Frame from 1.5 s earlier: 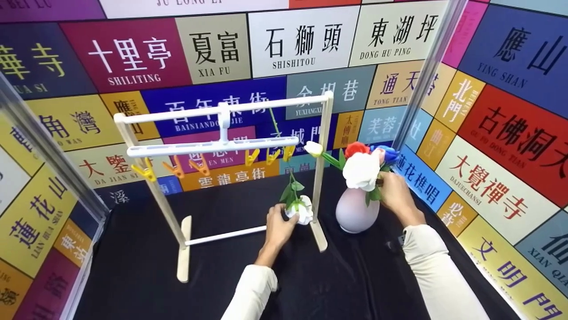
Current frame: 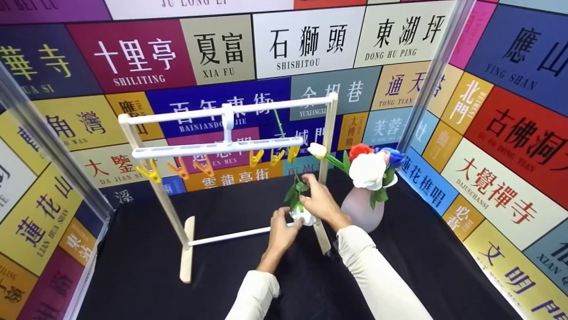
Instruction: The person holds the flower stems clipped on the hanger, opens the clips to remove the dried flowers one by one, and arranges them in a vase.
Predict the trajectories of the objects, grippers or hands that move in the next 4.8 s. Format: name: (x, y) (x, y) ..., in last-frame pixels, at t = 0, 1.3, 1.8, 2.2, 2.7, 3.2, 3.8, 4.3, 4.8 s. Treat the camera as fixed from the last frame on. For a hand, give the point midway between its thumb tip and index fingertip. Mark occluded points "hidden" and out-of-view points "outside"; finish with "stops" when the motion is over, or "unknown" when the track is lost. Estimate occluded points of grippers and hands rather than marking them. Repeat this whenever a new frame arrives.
white rose with long green stem: (300, 205) (298, 213) (296, 217) (297, 219) (295, 221) (291, 224) (289, 225) (285, 230) (290, 223)
left hand: (303, 210) (293, 207) (292, 212) (294, 217) (293, 219) (288, 217) (286, 217) stops
right hand: (307, 182) (305, 172) (301, 161) (298, 158) (296, 159) (298, 161) stops

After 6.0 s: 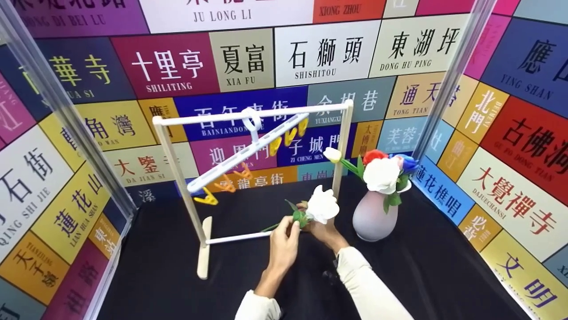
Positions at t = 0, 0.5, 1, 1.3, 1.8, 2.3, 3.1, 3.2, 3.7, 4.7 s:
white rose with long green stem: (314, 211) (319, 209) (323, 201) (327, 191) (337, 170) (400, 119) (465, 94) (470, 94) (506, 82) (427, 131)
left hand: (305, 217) (308, 216) (307, 212) (298, 214) (286, 220) (285, 223) (286, 226) (286, 227) (283, 231) (273, 237)

